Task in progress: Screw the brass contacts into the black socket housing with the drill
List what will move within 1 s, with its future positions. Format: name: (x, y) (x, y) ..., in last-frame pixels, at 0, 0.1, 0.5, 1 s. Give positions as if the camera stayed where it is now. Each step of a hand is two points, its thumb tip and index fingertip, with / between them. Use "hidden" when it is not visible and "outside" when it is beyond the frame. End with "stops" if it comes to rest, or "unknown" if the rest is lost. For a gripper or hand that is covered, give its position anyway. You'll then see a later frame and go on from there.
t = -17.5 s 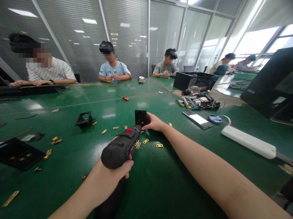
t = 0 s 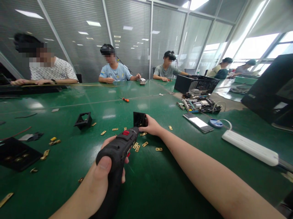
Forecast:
right hand: (138, 129)/(139, 118) (139, 125)/(139, 119) (139, 124)/(138, 119) (139, 119)/(138, 118)

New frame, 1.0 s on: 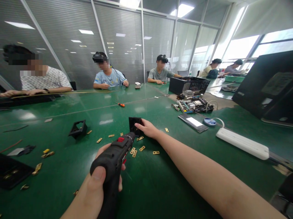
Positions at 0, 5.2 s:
right hand: (135, 124)/(134, 123) (133, 135)/(135, 118)

